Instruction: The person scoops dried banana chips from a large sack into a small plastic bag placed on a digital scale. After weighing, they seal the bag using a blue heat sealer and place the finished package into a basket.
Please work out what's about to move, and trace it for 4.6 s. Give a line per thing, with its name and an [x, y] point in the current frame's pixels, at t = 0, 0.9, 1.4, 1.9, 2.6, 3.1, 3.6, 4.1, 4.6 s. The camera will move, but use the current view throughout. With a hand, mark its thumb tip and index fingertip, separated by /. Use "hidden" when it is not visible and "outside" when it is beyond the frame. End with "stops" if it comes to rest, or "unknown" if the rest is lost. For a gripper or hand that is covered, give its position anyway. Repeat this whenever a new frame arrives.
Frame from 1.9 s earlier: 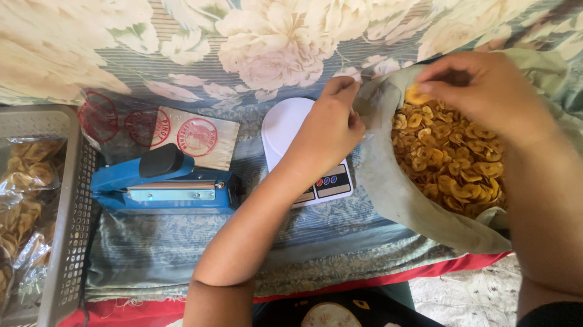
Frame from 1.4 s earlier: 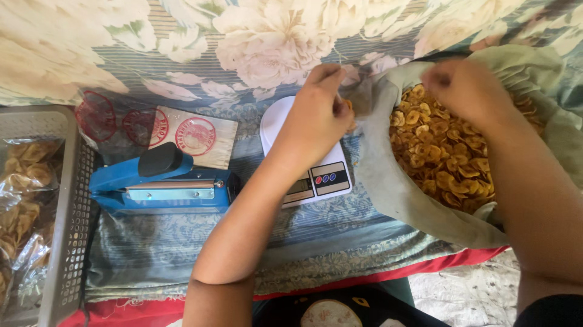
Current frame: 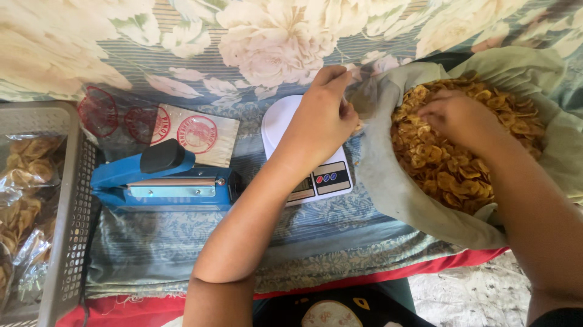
small clear plastic bag of banana chips: [362, 98] [339, 104] [344, 94] [362, 46] [378, 72] [357, 87] [303, 94] [298, 123] [303, 125]
left hand: [348, 107]/[353, 71] [321, 82]/[313, 67] [307, 75]/[303, 77] [332, 68]/[326, 40] [360, 93]/[367, 75] [346, 90]/[349, 70] [287, 93]/[286, 89] [285, 99]/[272, 84] [298, 108]/[289, 89]
right hand: [423, 120]/[417, 113] [360, 98]/[364, 95] [359, 78]/[362, 70] outside [426, 17]/[420, 13] [396, 37]/[395, 26] [330, 93]/[327, 89] [352, 153]/[336, 155] [419, 99]/[410, 94]

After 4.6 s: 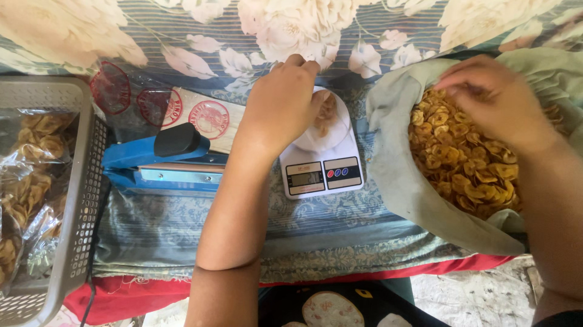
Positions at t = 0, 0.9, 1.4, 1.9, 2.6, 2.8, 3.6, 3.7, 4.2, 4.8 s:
small clear plastic bag of banana chips: [326, 114] [326, 114] [328, 109] [328, 107] [328, 127] [330, 122] [322, 116] [322, 116] [321, 109] [318, 110]
left hand: [323, 96]/[315, 75] [326, 95]/[320, 72] [326, 96]/[315, 82] [324, 95]/[314, 85] [322, 106]/[320, 89] [326, 120]/[328, 111] [307, 102]/[311, 79] [307, 101]/[311, 82] [314, 113]/[317, 111] [301, 100]/[307, 88]
right hand: [449, 96]/[440, 90] [338, 144]/[321, 120] [340, 143]/[331, 125] [343, 140]/[341, 128] [352, 149]/[340, 138] [350, 153]/[341, 145] [410, 139]/[407, 131] [382, 165]/[371, 152] [332, 138]/[331, 124] [342, 139]/[340, 133]

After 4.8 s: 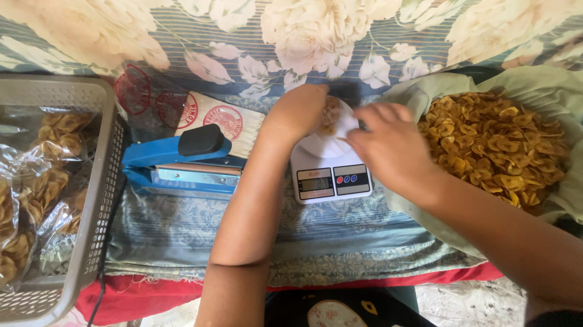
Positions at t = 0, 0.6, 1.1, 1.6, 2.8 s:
small clear plastic bag of banana chips: [332, 118] [333, 118] [338, 119] [359, 117] [378, 75]
left hand: [315, 108]/[321, 97] [315, 102]/[325, 84] [329, 110]/[341, 87] [347, 80]/[343, 43] [374, 56]/[359, 57]
right hand: [356, 146]/[354, 140] [492, 106]/[502, 104] [377, 164]/[353, 142] [386, 102]/[382, 95] [406, 55]/[401, 49]

